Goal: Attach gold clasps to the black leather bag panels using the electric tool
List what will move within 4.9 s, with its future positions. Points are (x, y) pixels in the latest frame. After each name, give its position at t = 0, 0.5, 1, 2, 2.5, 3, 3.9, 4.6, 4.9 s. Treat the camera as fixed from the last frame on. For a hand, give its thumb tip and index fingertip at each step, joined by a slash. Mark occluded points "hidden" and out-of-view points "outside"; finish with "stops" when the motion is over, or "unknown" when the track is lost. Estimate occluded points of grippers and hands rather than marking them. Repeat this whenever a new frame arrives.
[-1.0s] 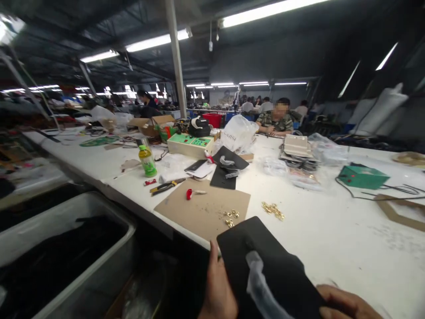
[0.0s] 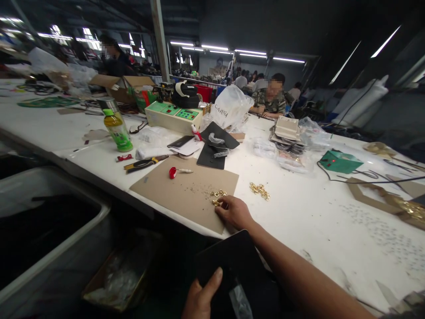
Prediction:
black leather bag panel with wrapped handle: (234, 282) (235, 286) (237, 299) (296, 300) (316, 308) outside outside (290, 307) (286, 306)
gold clasp: hidden (217, 203) (231, 211) (310, 299) (324, 302) outside outside hidden hidden
left hand: (217, 266)/(218, 260) (218, 271)/(219, 262) (223, 277)/(221, 264) outside/(293, 299) outside/(312, 300) unknown
right hand: (218, 208)/(216, 204) (219, 210)/(220, 209) (233, 212)/(233, 214) (315, 306)/(312, 308) (328, 312)/(325, 310) outside outside (293, 248)/(293, 250) (291, 247)/(290, 247)

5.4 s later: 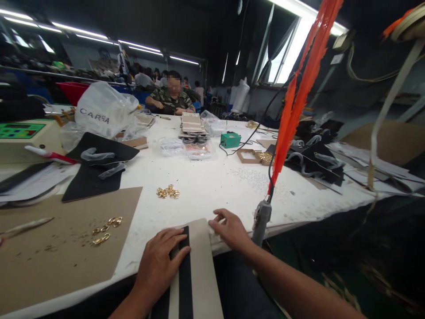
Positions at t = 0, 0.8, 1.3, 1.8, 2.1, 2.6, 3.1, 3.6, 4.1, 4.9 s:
black leather bag panel with wrapped handle: (191, 279) (191, 252) (191, 265) (187, 318) outside outside (187, 302) (188, 312) outside outside
gray hanging electric screwdriver: (262, 221) (262, 221) (262, 221) (262, 221) (262, 221) (262, 221) (277, 218) (261, 211) (206, 203) (200, 205)
right hand: (211, 219)/(212, 212) (237, 181)/(239, 181) (233, 182)/(236, 182) (192, 236)/(192, 241) (185, 242)/(185, 247) (186, 241)/(187, 243) (272, 227)/(282, 219) (241, 216)/(244, 217) (176, 217)/(184, 221) (171, 225)/(180, 226)

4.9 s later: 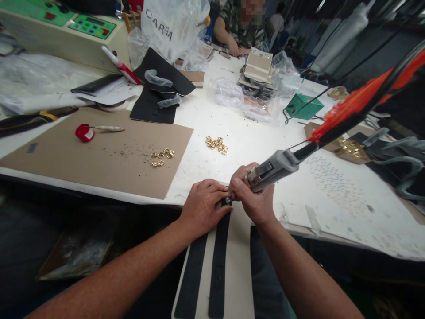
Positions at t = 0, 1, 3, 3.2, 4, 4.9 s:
black leather bag panel with wrapped handle: (218, 270) (219, 262) hidden hidden (181, 266) outside
gray hanging electric screwdriver: (269, 172) (310, 168) hidden hidden (343, 233) (343, 233)
gold clasp: hidden hidden hidden (150, 167) (198, 261) (263, 293)
right hand: (232, 180)/(241, 185) (290, 180)/(280, 177) (156, 175)/(148, 167) (154, 171)/(150, 170) (200, 267)/(195, 269) outside/(281, 313)

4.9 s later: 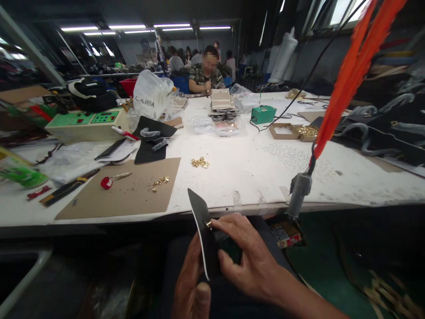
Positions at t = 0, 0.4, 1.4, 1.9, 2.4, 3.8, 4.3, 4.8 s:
black leather bag panel with wrapped handle: (205, 237) (216, 239) (219, 229) (216, 221) (218, 226) (216, 203) (219, 202) (218, 219)
left hand: (206, 278)/(208, 235) (205, 273)/(209, 236) (212, 214)/(207, 204) (210, 202)/(205, 189) (214, 202)/(215, 193) (216, 206)/(212, 194) (220, 213)/(215, 201) (219, 212)/(214, 201)
right hand: (225, 253)/(211, 225) (222, 255)/(214, 231) (220, 210)/(221, 217) (216, 199)/(216, 202) (218, 196)/(217, 197) unknown

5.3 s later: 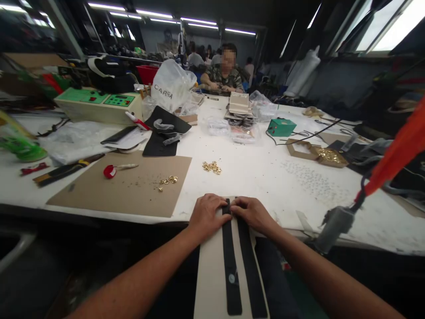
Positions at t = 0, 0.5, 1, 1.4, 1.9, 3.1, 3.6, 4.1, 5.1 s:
gray hanging electric screwdriver: (334, 228) (334, 228) (334, 228) (337, 228) (318, 210) (248, 177) (242, 175) (243, 175) (283, 175)
right hand: (234, 209)/(232, 213) (229, 208)/(229, 210) (229, 206)/(229, 210) (314, 235)/(326, 231) (294, 208)/(294, 214) (225, 184)/(232, 190) (219, 186)/(227, 191) (221, 188)/(230, 191) (256, 184)/(254, 182)

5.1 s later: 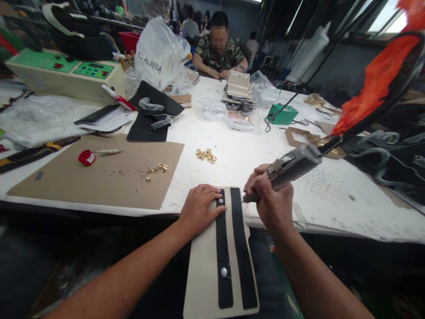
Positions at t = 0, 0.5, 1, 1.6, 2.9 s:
black leather bag panel with wrapped handle: (221, 253) (221, 253) (237, 212) (230, 228) (223, 227)
gray hanging electric screwdriver: (289, 168) (299, 218) (311, 221) stops
gold clasp: hidden hidden hidden (236, 246) (227, 251)
left hand: (224, 208)/(223, 198) (225, 208)/(225, 199) (222, 196)/(221, 193) (229, 227)/(230, 221) (220, 231)/(222, 228)
right hand: (255, 178)/(253, 175) (279, 243)/(292, 226) (263, 219)/(255, 211) (247, 234)/(250, 232) (232, 258)/(224, 247)

